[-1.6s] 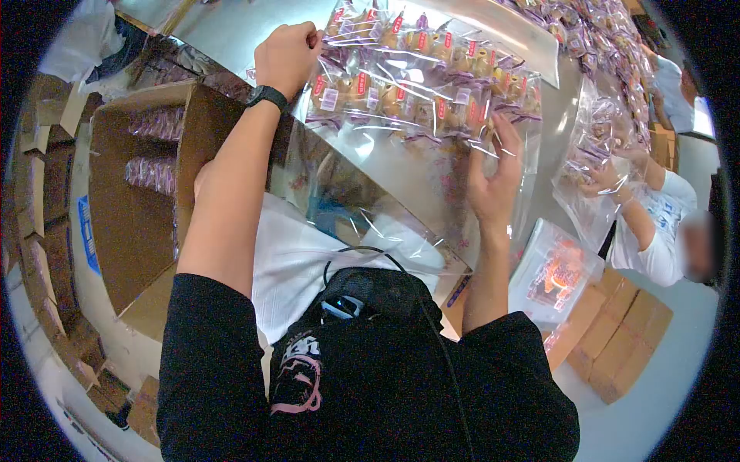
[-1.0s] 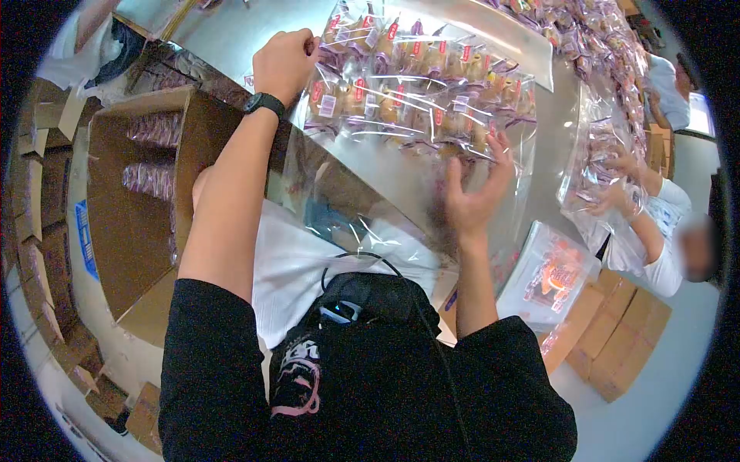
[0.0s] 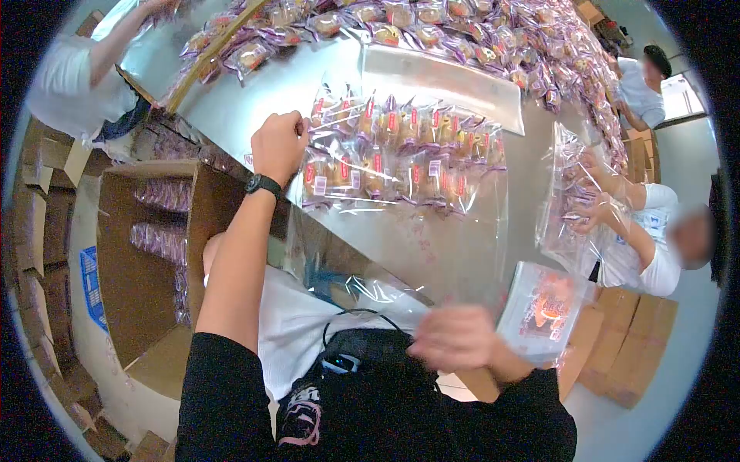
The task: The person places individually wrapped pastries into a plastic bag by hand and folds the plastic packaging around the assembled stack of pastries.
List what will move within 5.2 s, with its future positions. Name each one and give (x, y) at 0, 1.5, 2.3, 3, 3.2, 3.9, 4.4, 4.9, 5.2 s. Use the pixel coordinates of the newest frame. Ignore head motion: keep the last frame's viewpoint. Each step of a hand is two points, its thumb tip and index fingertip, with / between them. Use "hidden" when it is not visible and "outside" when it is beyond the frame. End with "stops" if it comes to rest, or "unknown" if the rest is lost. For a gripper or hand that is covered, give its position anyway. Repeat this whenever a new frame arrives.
large clear plastic bag with rows of pastries: (399, 191) (389, 192) (407, 215) stops
pair of purple-edged wrapped pastries: hidden hidden (443, 333) (457, 303) (455, 314) (422, 327) (405, 319) (430, 328) (430, 334)
single purple-edged wrapped pastry: hidden hidden (482, 349) (508, 345) (493, 341) (466, 346) (466, 326) (476, 337) (473, 326)
left hand: (305, 123)/(296, 132) (295, 126)/(292, 127) (442, 359)/(447, 313) (394, 281)/(409, 278) (385, 296)/(407, 279) (400, 340)/(418, 284) (420, 350)/(397, 298) (433, 316)/(426, 296) (442, 376)/(414, 281)
right hand: (422, 351)/(418, 348) (522, 26)/(525, 19) (472, 367)/(466, 329) (522, 365)/(516, 305) (517, 356)/(513, 290) (465, 359)/(456, 293) (451, 338)/(454, 302) (467, 339)/(461, 323) (457, 336)/(455, 312)

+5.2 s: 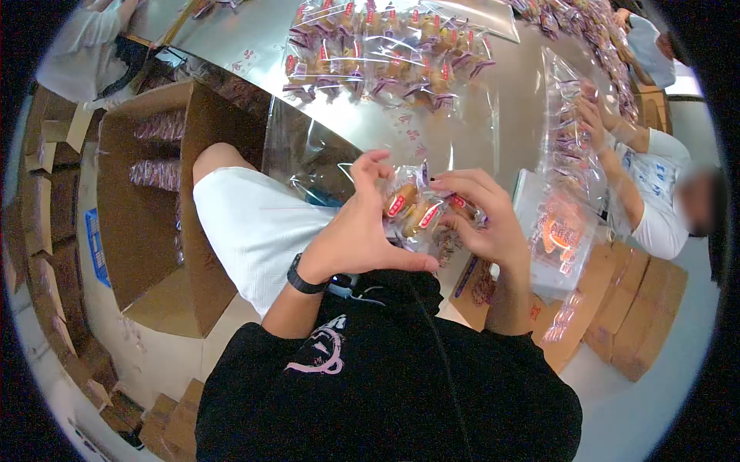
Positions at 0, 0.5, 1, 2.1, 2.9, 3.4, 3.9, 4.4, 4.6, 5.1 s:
large clear plastic bag with rows of pastries: (382, 95) (382, 95) (390, 103) (395, 104) (394, 113) (394, 107) (390, 101) (386, 98) (383, 101) (388, 98)
pair of purple-edged wrapped pastries: (413, 210) (405, 198) (400, 203) (440, 187) (450, 131) (459, 132) (464, 125) (462, 99) stops
single purple-edged wrapped pastry: (462, 208) (453, 209) (530, 173) (508, 158) stops
left hand: (430, 262)/(392, 152) (421, 228)/(394, 145) (416, 230)/(384, 172) (455, 211)/(439, 163) (465, 160)/(453, 115) (457, 172)/(476, 125) (462, 144)/(474, 130) (463, 123)/(472, 98) (470, 124)/(476, 96) (450, 125)/(462, 90)
right hand: (445, 220)/(439, 185) (431, 223)/(435, 180) (490, 182)/(503, 150) (494, 149)/(499, 138) (445, 202)/(472, 168) (465, 179)/(489, 141) (486, 161)/(498, 151) (480, 167)/(479, 162) stops

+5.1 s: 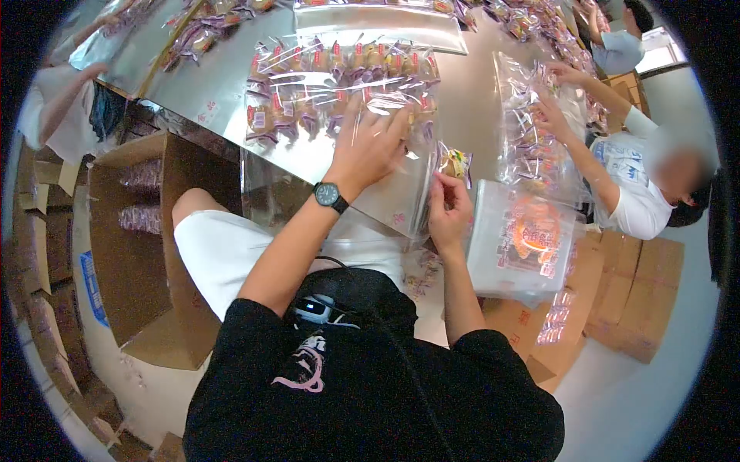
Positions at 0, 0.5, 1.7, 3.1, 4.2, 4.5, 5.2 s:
single purple-edged wrapped pastry: (454, 163) (454, 163) (444, 166) (444, 165) (444, 156) (459, 153) (334, 204)
left hand: (401, 144)/(407, 108) (394, 132)/(404, 109) (305, 163)/(296, 133) (293, 144)/(265, 123) (332, 124)/(328, 106) (329, 119)/(321, 104) (332, 122)/(322, 105)
right hand: (437, 180)/(437, 173) (428, 191)/(428, 188) (441, 170)/(447, 146) (443, 166)/(451, 145) (441, 166)/(453, 139) (452, 159)/(472, 142) (336, 209)/(342, 188)

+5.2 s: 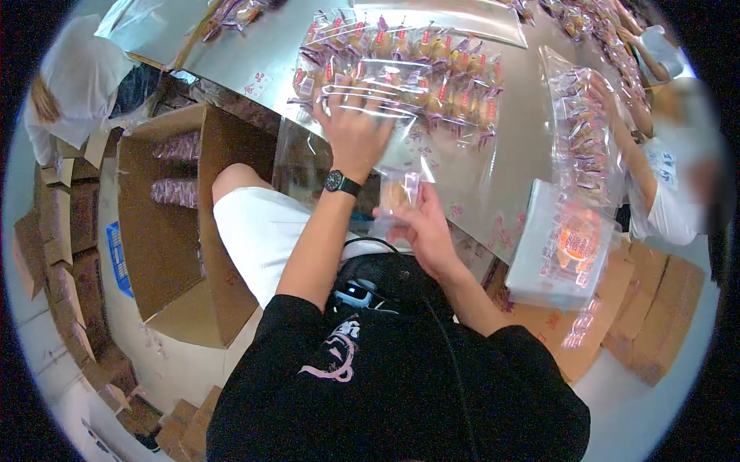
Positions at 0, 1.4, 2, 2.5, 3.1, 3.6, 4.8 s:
single purple-edged wrapped pastry: (399, 196) (402, 108) (408, 94) hidden hidden hidden hidden
single purple-edged wrapped pastry: hidden hidden hidden hidden outside outside (429, 151)
left hand: (393, 107)/(384, 88) (385, 110)/(381, 84) (385, 107)/(376, 78) (400, 113)/(411, 80) (415, 111)/(407, 84) (418, 113)/(411, 82) (422, 111)/(410, 73)
right hand: (395, 199)/(399, 177) (395, 128)/(401, 104) (405, 111)/(406, 80) (409, 123)/(415, 79) outside outside (429, 154)/(442, 134)

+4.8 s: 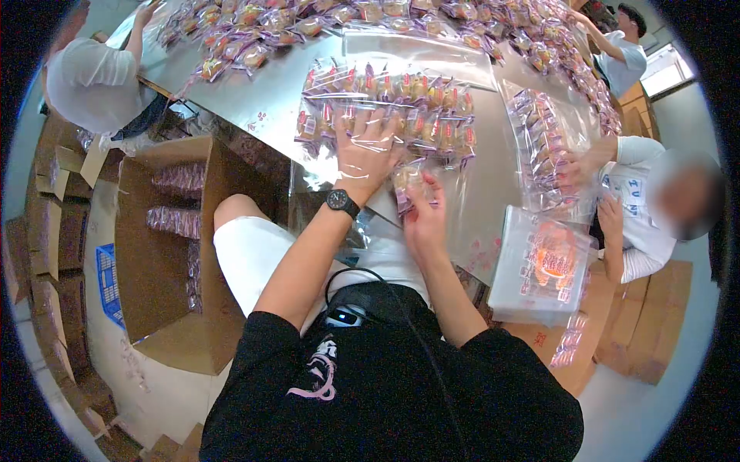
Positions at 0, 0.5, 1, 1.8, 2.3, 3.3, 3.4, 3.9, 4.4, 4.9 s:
single purple-edged wrapped pastry: (410, 185) (414, 181) (418, 190) (423, 153) (426, 158) (432, 159) (432, 157) (421, 133) hidden hidden
left hand: (404, 150)/(393, 117) (415, 152)/(397, 113) (397, 151)/(399, 127) (398, 141)/(408, 122) (406, 144)/(411, 121) (410, 139)/(405, 123) (412, 138)/(404, 123) (405, 133)/(395, 122) (400, 135)/(400, 112) (401, 145)/(402, 118)
right hand: (411, 187)/(421, 170) (437, 185)/(425, 170) (419, 204)/(438, 176) (416, 162)/(432, 139) (421, 170)/(434, 147) (426, 164)/(435, 149) (428, 161)/(434, 146) (416, 143)/(422, 120) (408, 131)/(409, 108) (416, 161)/(425, 126)

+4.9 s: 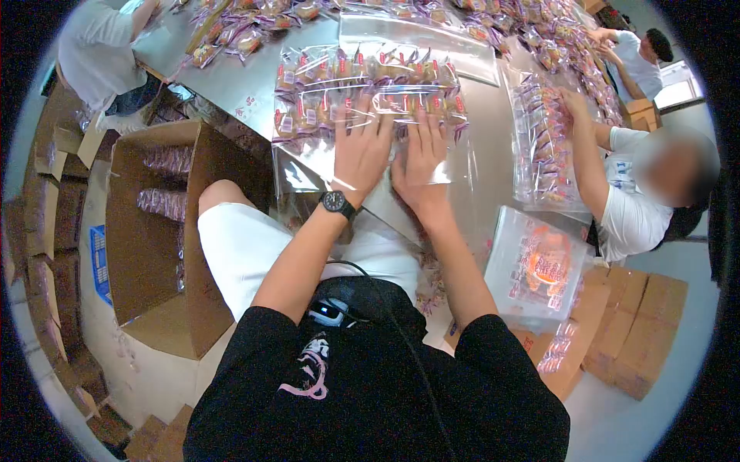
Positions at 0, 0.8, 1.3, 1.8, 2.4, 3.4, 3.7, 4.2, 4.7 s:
left hand: (386, 135)/(388, 107) (396, 140)/(395, 119) (339, 245)/(341, 233) (263, 235)/(248, 222) (284, 208)/(289, 201) (279, 212)/(285, 203) (264, 206)/(279, 204) (283, 196)/(262, 173) (273, 178)/(261, 170)
right hand: (400, 152)/(412, 115) (410, 127)/(419, 107) (402, 217)/(410, 190) (329, 201)/(318, 179) (297, 142)/(310, 133) (352, 134)/(360, 134) (350, 157)/(359, 152) (429, 32)/(459, 6) (379, 3)/outside

